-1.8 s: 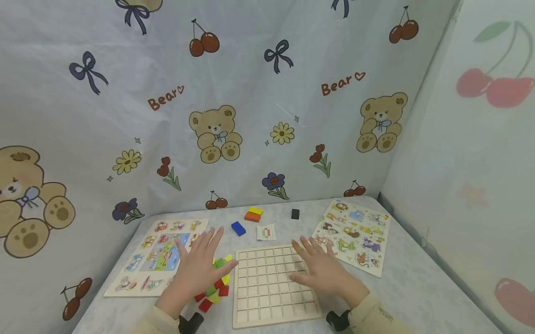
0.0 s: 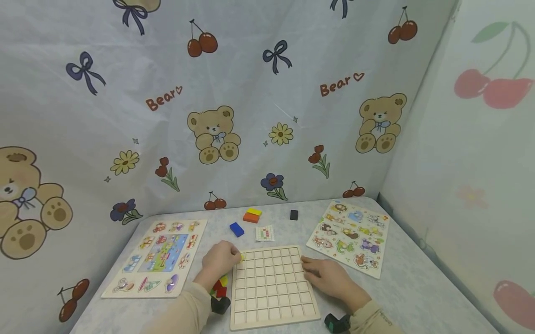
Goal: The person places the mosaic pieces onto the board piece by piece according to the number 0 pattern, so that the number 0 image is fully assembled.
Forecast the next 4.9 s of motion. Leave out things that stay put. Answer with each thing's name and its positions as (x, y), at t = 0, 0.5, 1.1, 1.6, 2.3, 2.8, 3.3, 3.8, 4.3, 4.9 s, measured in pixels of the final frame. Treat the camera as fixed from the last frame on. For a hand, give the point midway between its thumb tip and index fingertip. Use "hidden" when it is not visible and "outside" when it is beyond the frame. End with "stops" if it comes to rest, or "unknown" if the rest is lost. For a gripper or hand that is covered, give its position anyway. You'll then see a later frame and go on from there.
yellow quarter-circle tile: (242, 258) (258, 259) (260, 261) stops
red square tile: (217, 285) (217, 285) (217, 285) (217, 285) (217, 285) (217, 285) (217, 283) (231, 270) (261, 264) (269, 261)
left hand: (241, 260) (258, 259) (261, 261) (263, 263) (261, 261) (217, 276) (219, 288) (234, 273) (265, 267) (272, 266)

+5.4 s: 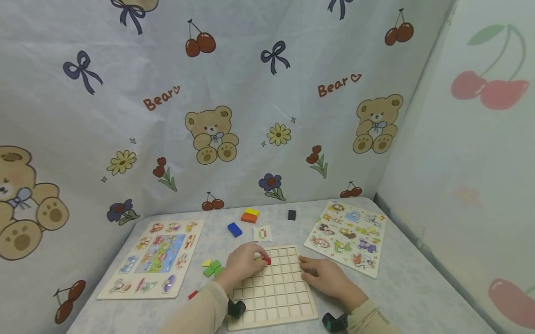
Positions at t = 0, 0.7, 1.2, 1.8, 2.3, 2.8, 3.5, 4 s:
yellow quarter-circle tile: (206, 263) (206, 263) (207, 261) (212, 258) (243, 255) (267, 258) (275, 260) (277, 262)
left hand: (270, 263) (207, 260) (209, 263) (213, 259) (248, 256) (271, 258) (279, 261) (279, 264)

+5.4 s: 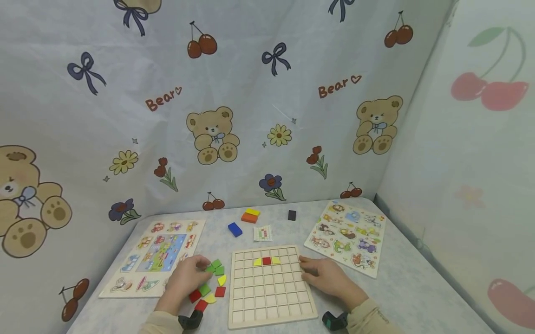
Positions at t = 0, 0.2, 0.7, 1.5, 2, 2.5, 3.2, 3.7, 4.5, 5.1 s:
green square tile: (210, 269) (212, 266) (239, 268) (256, 273) stops
green square tile: (217, 263) (217, 263) (217, 263) (217, 263) (217, 263) (217, 263) (217, 263) (217, 262) (259, 282) (259, 280)
left hand: (214, 271) (215, 269) (243, 270) (258, 277) (261, 279) (263, 280) (215, 263) (220, 263) (262, 287) (261, 284)

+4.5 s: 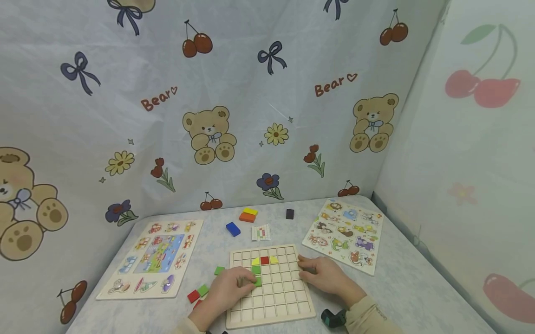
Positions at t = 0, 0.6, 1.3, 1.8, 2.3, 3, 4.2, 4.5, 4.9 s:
green square tile: (219, 271) (219, 271) (219, 271) (220, 269) (252, 279) (259, 288) stops
left hand: (261, 286) (259, 283) (222, 269) (223, 271) (252, 282) (261, 295) (234, 269) (221, 272) (225, 281)

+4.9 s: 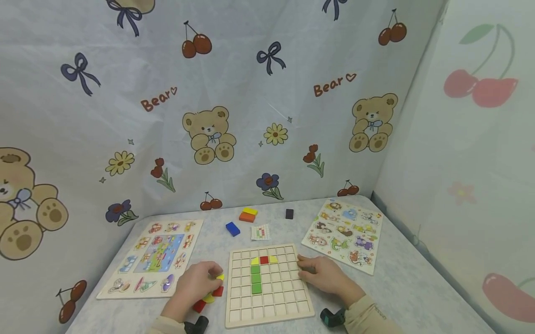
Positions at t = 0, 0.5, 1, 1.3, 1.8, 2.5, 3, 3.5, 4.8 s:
yellow quarter-circle tile: (221, 277) (253, 301) (259, 302) stops
green square tile: (203, 290) (203, 290) (203, 290) (203, 290) (203, 290) (203, 290) (208, 283) (220, 280) (269, 298)
left hand: (225, 280) (257, 302) (261, 306) (262, 305) (263, 303) (212, 275) (209, 288) (224, 283) (271, 305)

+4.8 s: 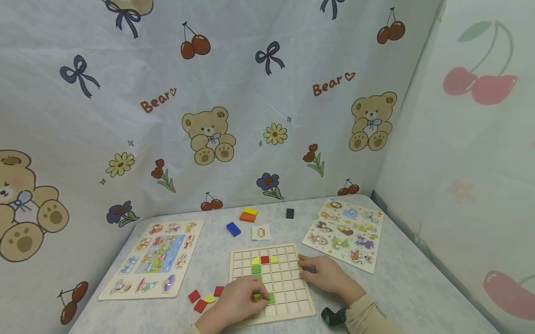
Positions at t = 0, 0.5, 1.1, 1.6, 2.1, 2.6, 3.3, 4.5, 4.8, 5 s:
red square tile: (219, 291) (219, 291) (219, 291) (220, 289) (224, 278) (258, 272) (277, 268) stops
red square tile: (194, 296) (194, 296) (194, 296) (194, 296) (194, 296) (194, 296) (194, 296) (193, 292) (196, 291) (201, 284)
left hand: (272, 304) (272, 298) (225, 279) (225, 291) (229, 282) (263, 275) (280, 274) (199, 297) (200, 295) (206, 288)

